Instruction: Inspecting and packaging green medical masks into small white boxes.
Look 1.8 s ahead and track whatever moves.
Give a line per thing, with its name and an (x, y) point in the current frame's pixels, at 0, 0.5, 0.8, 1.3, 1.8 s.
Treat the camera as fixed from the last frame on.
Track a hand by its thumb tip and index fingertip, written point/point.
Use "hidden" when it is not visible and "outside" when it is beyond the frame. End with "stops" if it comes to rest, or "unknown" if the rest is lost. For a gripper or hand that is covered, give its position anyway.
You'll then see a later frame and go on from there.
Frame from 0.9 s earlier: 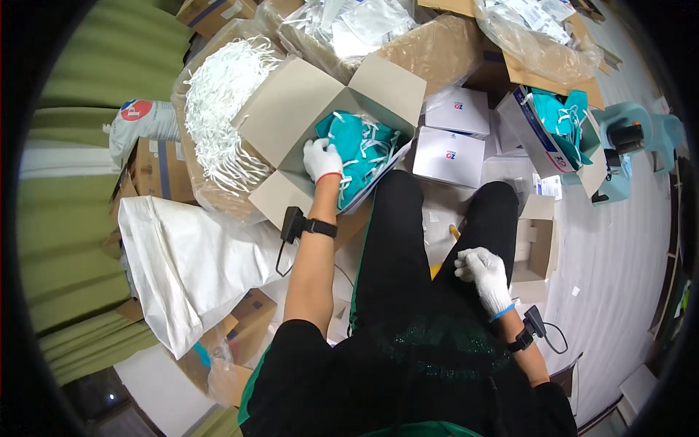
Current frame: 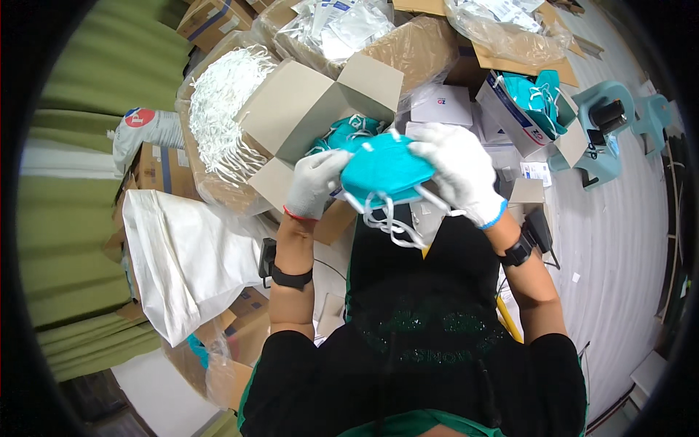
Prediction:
green folded mask with white straps: hidden (369, 118) (438, 139) (436, 124) (423, 118)
green folded mask with white straps: (387, 167) (450, 199) hidden hidden hidden
left hand: (346, 170)/(349, 164) (345, 144)/(335, 129) (388, 153)/(383, 137) (434, 146)/(436, 133) (421, 133)/(421, 144)
right hand: (434, 161)/(420, 146) (481, 202)/(476, 180) (472, 150)/(473, 146) (458, 150)/(449, 129) (473, 146)/(466, 159)

